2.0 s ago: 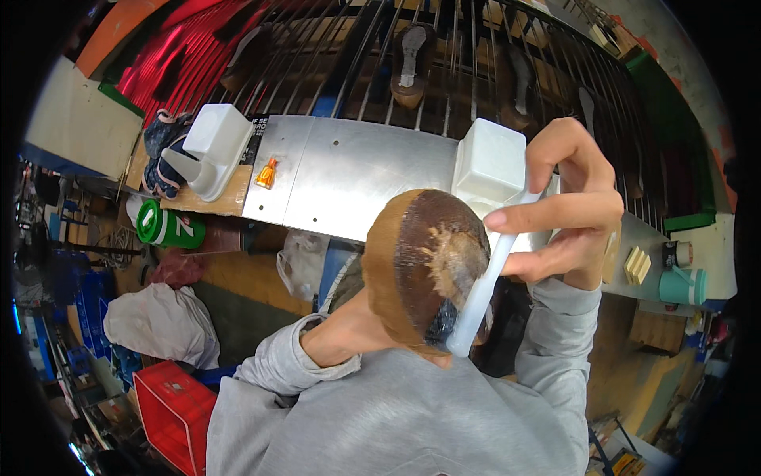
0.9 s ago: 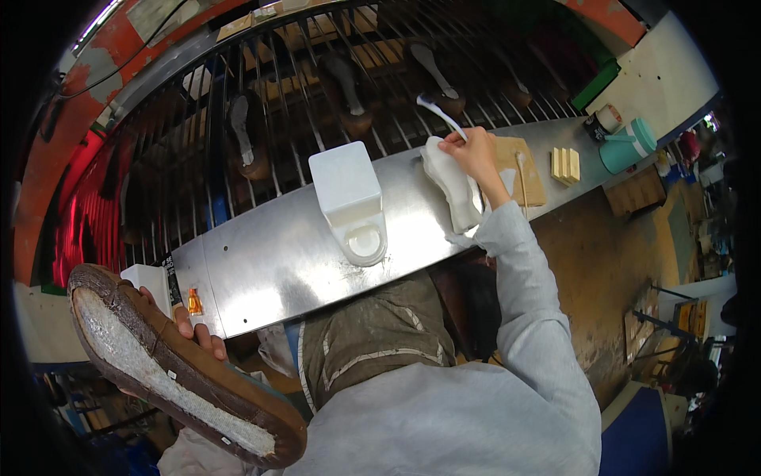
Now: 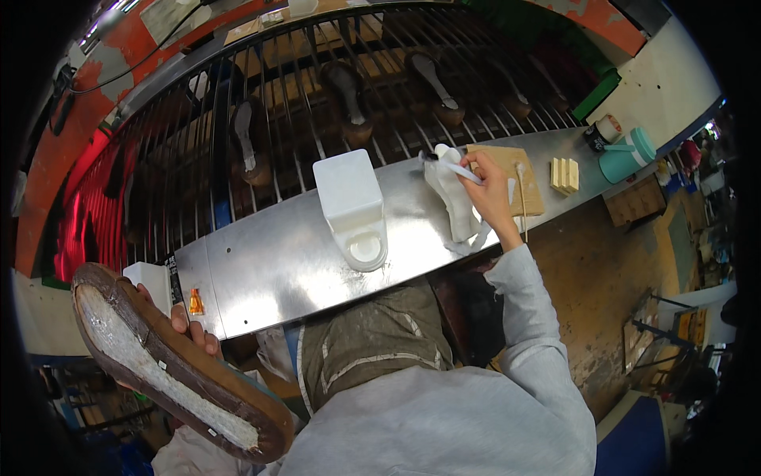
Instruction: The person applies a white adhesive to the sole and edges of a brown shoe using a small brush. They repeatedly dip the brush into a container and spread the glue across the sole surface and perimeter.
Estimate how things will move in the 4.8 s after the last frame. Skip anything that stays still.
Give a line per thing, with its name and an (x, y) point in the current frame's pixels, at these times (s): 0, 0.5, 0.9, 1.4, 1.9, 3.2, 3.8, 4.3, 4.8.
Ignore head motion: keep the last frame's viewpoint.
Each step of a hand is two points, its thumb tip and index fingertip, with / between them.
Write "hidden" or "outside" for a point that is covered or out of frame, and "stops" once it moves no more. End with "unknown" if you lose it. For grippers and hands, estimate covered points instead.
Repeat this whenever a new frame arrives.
small white glue brush with dark bristles: (454, 168) (504, 186) (599, 242) (315, 298) (351, 211) (265, 155) (205, 152) (235, 72) (308, 293)
brown suede shoe: (178, 367) (181, 366) (184, 310) (197, 249) (189, 250) (185, 245) (211, 242) (270, 248) (273, 288)
white sole-shaped filler pad: (451, 194) (466, 225) (516, 290) (284, 380) (219, 375) (205, 398) (176, 380) (175, 354) (265, 256)
left hand: (125, 381)/(138, 277) (126, 381)/(141, 280) (155, 319)/(117, 321) (128, 297)/(146, 239) (122, 291)/(138, 233) (109, 274)/(134, 211) (136, 282)/(163, 212) (195, 279)/(221, 226) (204, 287)/(235, 242)
right hand: (456, 169)/(460, 165) (490, 225)/(493, 223) (530, 291)/(537, 280) (309, 374)/(300, 349) (308, 351)/(285, 302) (274, 331)/(301, 291) (220, 317)/(186, 257) (178, 216)/(177, 97) (330, 330)/(303, 306)

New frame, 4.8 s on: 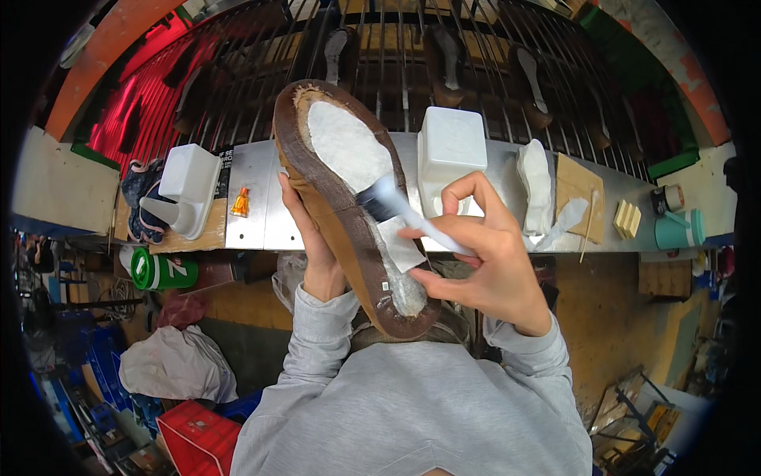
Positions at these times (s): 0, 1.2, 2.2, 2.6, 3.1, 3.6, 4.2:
small white glue brush with dark bristles: (416, 221) (478, 205) (438, 193) (445, 148) (554, 188) (550, 170) (548, 166)
brown suede shoe: (354, 208) (314, 221) (371, 215) (380, 214) (265, 151) (245, 85) (266, 27)
brown suede shoe: (338, 56) (338, 56) (338, 56) (338, 56) (338, 56) (338, 56) (335, 10)
white sole-shaped filler pad: (363, 173) (301, 210) (382, 219) (396, 214) (255, 134) (246, 77) (265, 25)
left hand: (275, 183)/(332, 147) (240, 217)/(303, 174) (271, 206)/(334, 165) (289, 190)/(351, 166) (256, 144)/(281, 130) (233, 112)/(227, 107) (330, 99)/(307, 63)
right hand: (421, 268)/(410, 233) (494, 216)/(485, 202) (467, 190)/(458, 175) (473, 157)/(466, 147) (545, 200)/(547, 187) (547, 183)/(548, 176) (548, 177)/(546, 169)

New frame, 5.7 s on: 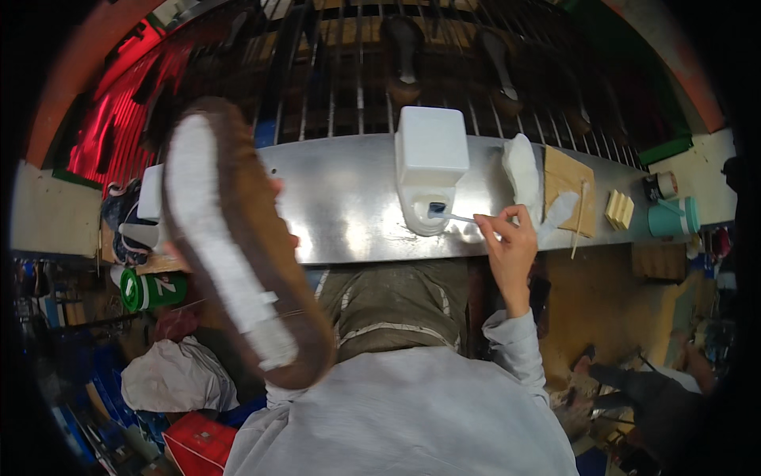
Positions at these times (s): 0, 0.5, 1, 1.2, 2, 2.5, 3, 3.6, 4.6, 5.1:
small white glue brush with dark bristles: (460, 218) (408, 159) (458, 205) (452, 205) (405, 270) (406, 186) (442, 84) (458, 275) (454, 328) (463, 292)
brown suede shoe: (241, 244) (318, 239) (257, 265) (227, 274) (277, 225) (345, 214) (369, 227) (377, 213) (323, 247) (278, 256)
left hand: (160, 251)/(242, 155) (239, 278)/(293, 201) (185, 251)/(275, 164) (178, 270)/(247, 175) (295, 315)/(302, 208) (376, 373)/(333, 222) (380, 391)/(365, 250) (386, 385)/(351, 203) (291, 323)/(291, 190) (185, 263)/(239, 185)
right hand: (479, 216)/(484, 213) (437, 184)/(448, 138) (473, 213)/(477, 200) (465, 216)/(471, 205) (411, 282)/(426, 226) (413, 211)/(444, 150) (471, 134)/(496, 91) (445, 268)/(464, 188) (457, 330)/(459, 268) (458, 296)/(461, 246)

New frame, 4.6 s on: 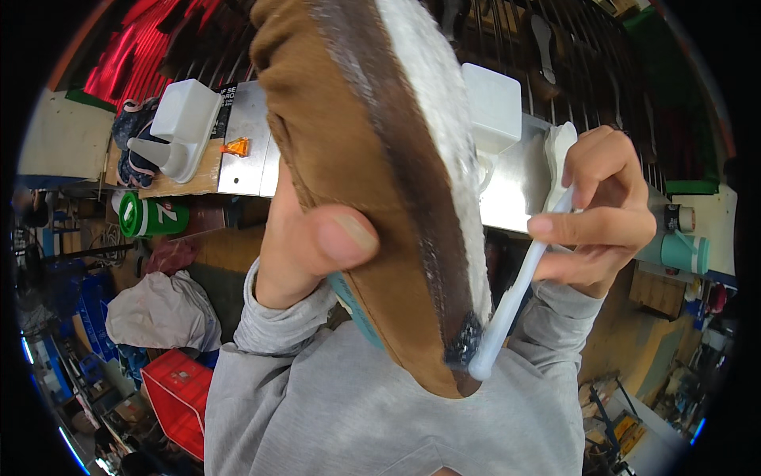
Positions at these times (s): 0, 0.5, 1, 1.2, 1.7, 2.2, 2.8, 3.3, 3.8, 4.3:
small white glue brush with dark bristles: (514, 295) (524, 259) (483, 175) (502, 249) (484, 257) (432, 260) (465, 258) (464, 256) (486, 258) (495, 180)
brown suede shoe: (380, 178) (335, 173) (350, 183) (348, 186) (370, 243) (365, 294) (404, 313) (419, 310) (422, 310) (188, 93)
left hand: (339, 257)/(349, 112) (207, 165)/(287, 97) (209, 163)/(328, 90) (198, 145)/(312, 85) (292, 132)/(368, 129) (376, 188)/(446, 195) (356, 251)/(455, 263) (346, 274)/(463, 273) (250, 292)/(399, 216) (93, 298)/(100, 110)
right hand: (512, 300)/(534, 230) (517, 263)/(531, 209) (501, 197)/(524, 139) (509, 250)/(524, 180) (486, 276)/(485, 191) (443, 267)/(415, 187) (472, 270)/(453, 210) (479, 270)/(462, 200) (497, 245)/(492, 207) (508, 187)/(517, 181)

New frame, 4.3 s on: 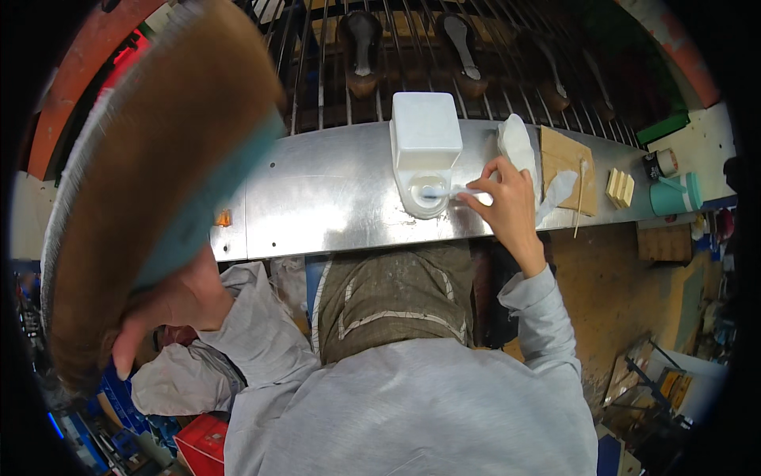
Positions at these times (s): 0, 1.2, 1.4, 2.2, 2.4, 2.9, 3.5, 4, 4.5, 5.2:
small white glue brush with dark bristles: (454, 193) (415, 112) (442, 70) (486, 223) (481, 252) (481, 278) (451, 239) (433, 202) (473, 269) (472, 285)
brown suede shoe: (160, 190) (273, 176) (297, 177) (330, 195) (321, 202) (310, 219) (296, 219) (283, 214) (308, 233) (310, 244)
left hand: (119, 356)/(94, 210) (332, 275)/(261, 185) (349, 282)/(300, 194) (354, 287)/(311, 215) (347, 283)/(297, 219) (327, 257)/(267, 211) (289, 207)/(224, 193) (282, 211)/(229, 196) (299, 184)/(230, 173) (307, 175)/(246, 145)
right hand: (468, 196)/(475, 187) (421, 147)/(469, 67) (459, 95)/(507, 37) (494, 231)/(510, 111) (489, 257)/(500, 153) (479, 281)/(491, 198) (451, 239)/(461, 188) (445, 224)/(468, 161) (453, 284)/(467, 211) (457, 287)/(468, 220)

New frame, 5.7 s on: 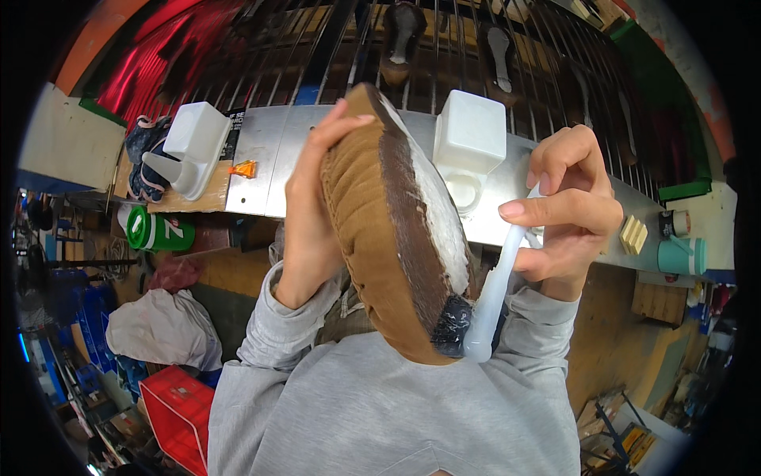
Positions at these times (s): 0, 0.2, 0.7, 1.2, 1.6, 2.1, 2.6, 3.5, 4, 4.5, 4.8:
small white glue brush with dark bristles: (502, 274) (480, 264) (462, 265) (554, 199) (593, 196) (595, 200) (591, 194) (485, 196) (501, 195) (481, 227) (469, 157)
brown suede shoe: (398, 226) (390, 249) (398, 274) (365, 184) (300, 69) (297, 25) stops
brown suede shoe: (402, 43) (402, 43) (402, 43) (402, 43) (402, 43) (402, 43) (394, 31) (294, 126) (335, 187) (391, 158) (410, 173)
left hand: (396, 196)/(369, 117) (419, 242)/(407, 157) (421, 303)/(446, 212) (279, 225)/(349, 164) (277, 105)/(309, 88) (278, 59)/(279, 54) (401, 68)/(381, 31) (224, 109)/(322, 70) (252, 182)/(295, 151) (288, 227)/(372, 166) (301, 198)/(361, 156)
right hand: (479, 276)/(503, 210) (464, 261)/(483, 191) (459, 254)/(459, 188) (544, 207)/(539, 177) (581, 202)/(573, 191) (580, 195)/(575, 195) (587, 195)/(566, 190) (497, 207)/(503, 198) (523, 202)/(525, 199) (498, 209)/(517, 161) (500, 176)/(519, 135)

